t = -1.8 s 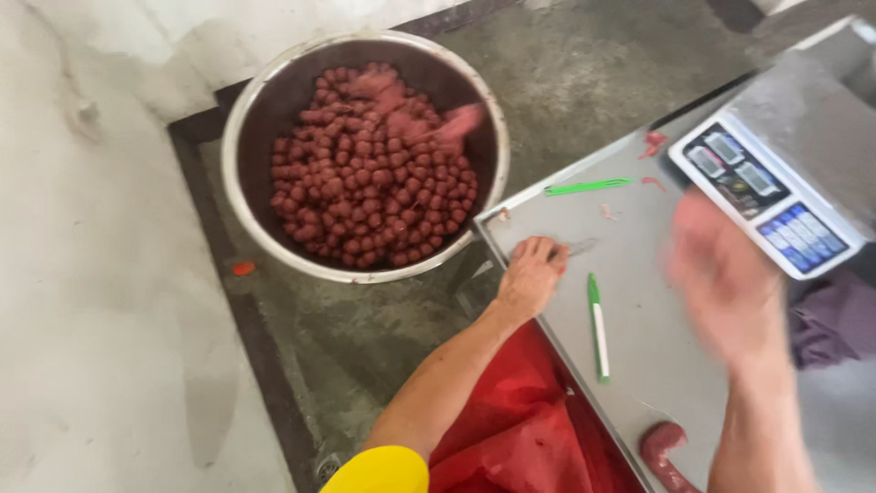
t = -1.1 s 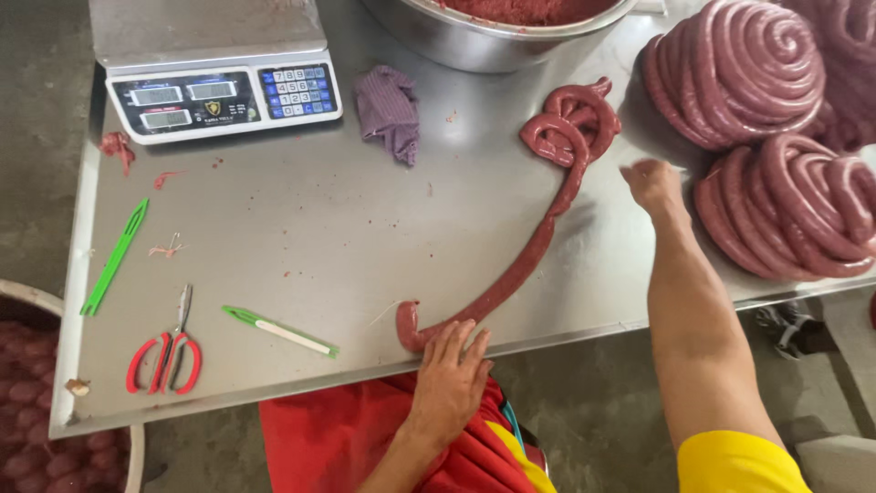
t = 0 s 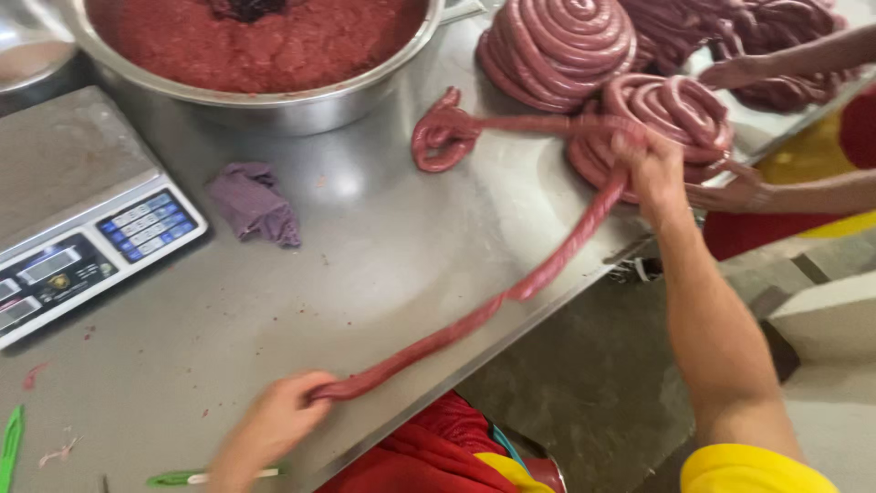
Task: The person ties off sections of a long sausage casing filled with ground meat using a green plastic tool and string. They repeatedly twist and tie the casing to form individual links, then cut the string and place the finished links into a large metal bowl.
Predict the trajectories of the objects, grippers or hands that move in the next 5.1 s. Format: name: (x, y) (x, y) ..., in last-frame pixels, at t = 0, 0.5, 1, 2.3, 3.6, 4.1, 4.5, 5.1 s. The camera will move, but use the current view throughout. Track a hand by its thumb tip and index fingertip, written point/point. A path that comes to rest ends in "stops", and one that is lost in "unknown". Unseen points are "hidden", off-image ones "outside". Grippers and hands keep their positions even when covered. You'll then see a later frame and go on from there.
long meat-filled sausage casing: (582, 230) (548, 286) (543, 289) (529, 304) (540, 288) (553, 275) (553, 272) (523, 293)
green plastic needle wound with white string: (205, 478) (205, 478) (205, 478) (205, 478) (205, 478) (205, 478) (205, 478) (173, 466)
left hand: (325, 403)/(338, 388) (301, 424)/(302, 408) (247, 411)/(256, 379) (266, 417)/(266, 396) (416, 326)/(419, 294) (486, 289)/(483, 279) (410, 327)/(391, 313) (248, 421)/(203, 422)
right hand: (617, 145)/(619, 149) (482, 328)/(482, 307) (479, 361)/(476, 337) (401, 437)/(369, 379) (442, 355)/(451, 338) (494, 330)/(501, 317) (490, 322)/(503, 309) (334, 377)/(331, 348)

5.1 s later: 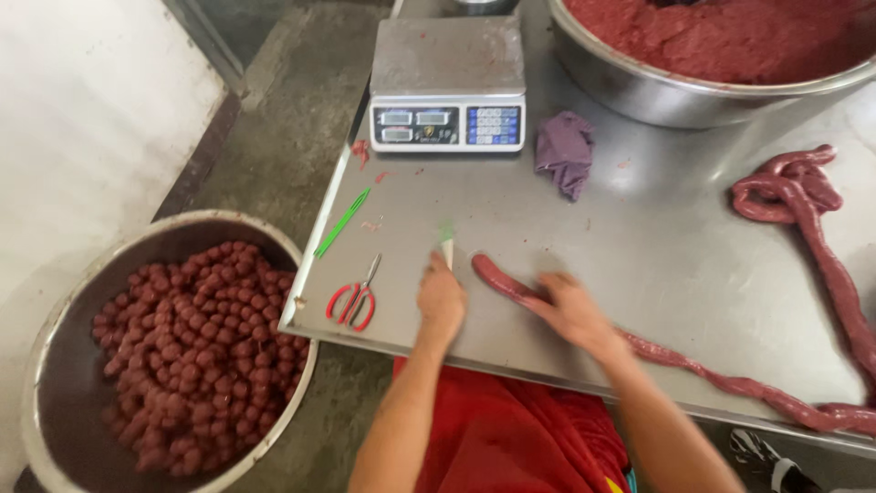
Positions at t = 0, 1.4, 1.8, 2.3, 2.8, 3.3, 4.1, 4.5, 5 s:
long meat-filled sausage casing: (753, 390) (704, 378) (676, 366) (684, 369) (706, 386) (707, 381) (718, 387) (721, 385) (734, 391)
green plastic needle wound with white string: (446, 251) (393, 307) (380, 361) (394, 307) (427, 298) (651, 331) (499, 353) (321, 312) (487, 256)
left hand: (458, 281)/(437, 258) (422, 313)/(429, 306) (410, 368)/(418, 365) (434, 349)/(452, 354) (422, 325)/(420, 334) (634, 337)/(651, 327) (505, 372)/(514, 362) (341, 360)/(365, 347) (491, 285)/(489, 270)
right hand: (529, 301)/(540, 282) (477, 262)/(485, 256) (481, 302)/(491, 278) (480, 294)/(488, 289) (519, 299)/(526, 280) (496, 348)/(492, 309) (498, 318)/(511, 311) (491, 312)/(499, 310) (509, 337)/(508, 327)

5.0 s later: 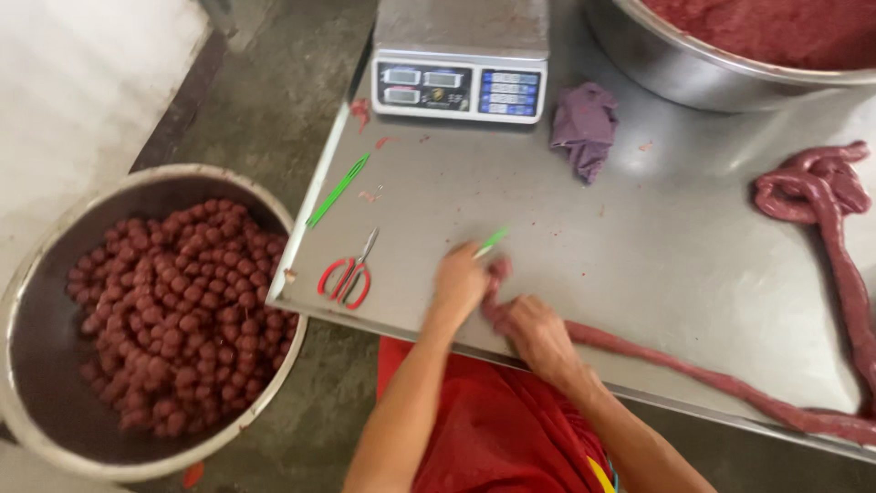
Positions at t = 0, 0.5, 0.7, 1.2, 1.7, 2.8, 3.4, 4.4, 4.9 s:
long meat-filled sausage casing: (739, 388) (719, 382) (716, 382) (714, 367) (736, 385) (719, 387) (718, 375) (739, 384) (744, 389)
green plastic needle wound with white string: (485, 248) (454, 301) (500, 303) (470, 406) (421, 336) (489, 251) (447, 276) (460, 339) (594, 279)
left hand: (487, 272)/(485, 257) (434, 311)/(442, 301) (489, 319)/(488, 294) (479, 396)/(487, 388) (424, 340)/(424, 329) (452, 286)/(456, 264) (463, 288)/(466, 284) (447, 352)/(456, 330) (588, 300)/(578, 295)
right hand: (506, 327)/(505, 316) (508, 329)/(504, 305) (508, 328)/(504, 310) (492, 324)/(504, 315) (525, 291)/(525, 291) (502, 333)/(501, 306) (483, 318)/(502, 306) (517, 326)/(528, 305) (494, 346)/(493, 319)

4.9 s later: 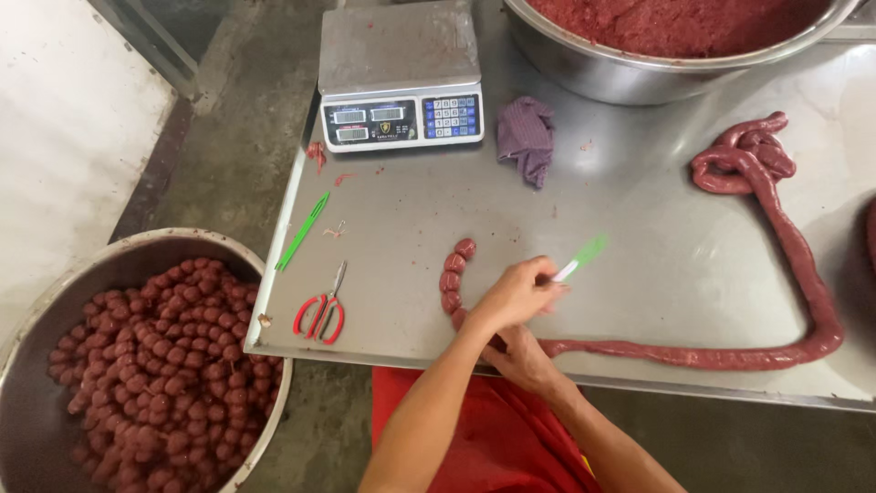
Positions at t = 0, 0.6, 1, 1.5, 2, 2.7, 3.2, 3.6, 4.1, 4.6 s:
long meat-filled sausage casing: (725, 360) (711, 358) (701, 352) (702, 351) (720, 353) (695, 341) (692, 354) (691, 353) (700, 348) (710, 349)
green plastic needle wound with white string: (569, 267) (472, 295) (381, 487) (375, 307) (539, 270) (514, 267) (479, 269) (488, 312) (437, 490) (234, 408)
left hand: (565, 289)/(556, 285) (471, 306)/(467, 290) (418, 491)/(423, 489) (367, 347)/(362, 312) (521, 285)/(511, 271) (490, 288)/(491, 273) (461, 312)/(466, 278) (476, 342)/(482, 310) (457, 471)/(459, 464) (269, 427)/(293, 405)
right hand: (482, 343)/(478, 317) (481, 332)/(494, 309) (476, 323)/(492, 313) (501, 301)/(505, 298) (484, 332)/(480, 316) (479, 376)/(473, 335) (490, 369)/(481, 340) (493, 346)/(494, 329) (488, 339)/(503, 329) (483, 328)/(489, 331)

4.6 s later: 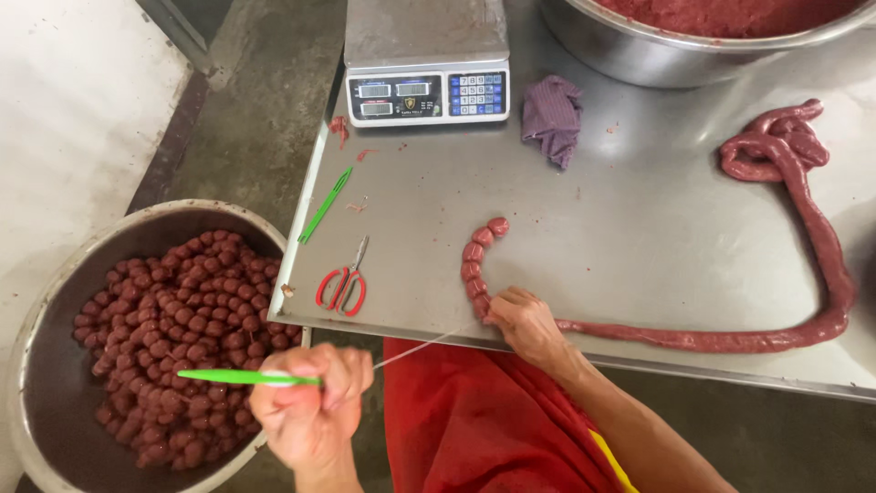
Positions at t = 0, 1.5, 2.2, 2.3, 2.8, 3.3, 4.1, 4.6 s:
long meat-filled sausage casing: (719, 342) (717, 350) (722, 340) (741, 342) (711, 337) (703, 339) (740, 345) (740, 348)
green plastic needle wound with white string: (260, 378) (249, 329) (480, 367) (454, 309) (488, 312) (493, 335) (501, 374) (492, 310)
left hand: (292, 398)/(316, 377) (287, 340)/(307, 339) (447, 317)/(447, 304) (454, 308)/(453, 290) (489, 294)/(483, 267) (466, 297)/(461, 271) (499, 324)/(496, 299) (517, 322)/(514, 295)
right hand: (493, 318)/(499, 320) (497, 303)/(497, 303) (495, 296)/(498, 302) (506, 309)/(496, 291) (477, 295)/(471, 307) (471, 289)/(471, 292) (483, 322)/(480, 329) (550, 350)/(555, 323)

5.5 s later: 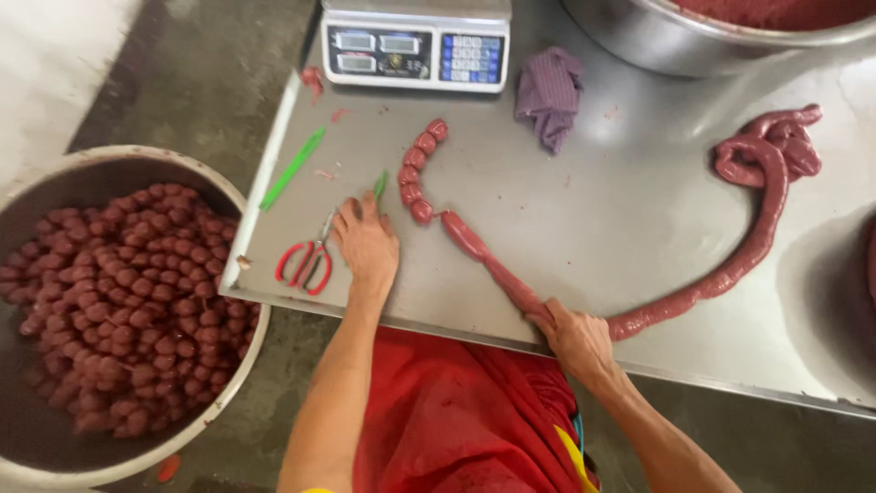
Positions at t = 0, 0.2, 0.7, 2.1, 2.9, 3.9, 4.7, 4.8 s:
long meat-filled sausage casing: (643, 318) (643, 330) (685, 311) (756, 365) (742, 341) (744, 354) (646, 332) (644, 330)
green plastic needle wound with white string: (376, 199) (380, 220) (380, 220) (380, 220) (380, 220) (391, 189) (409, 285) (403, 316)
left hand: (386, 216)/(374, 193) (541, 295)/(542, 276) (620, 289)/(616, 262) (652, 362)/(656, 340) (546, 274)/(557, 254) (408, 215)/(399, 194) (397, 302)/(393, 288) (391, 327)/(391, 313)
right hand: (533, 319)/(552, 318) (547, 316)/(557, 319) (752, 237)/(796, 246) unknown

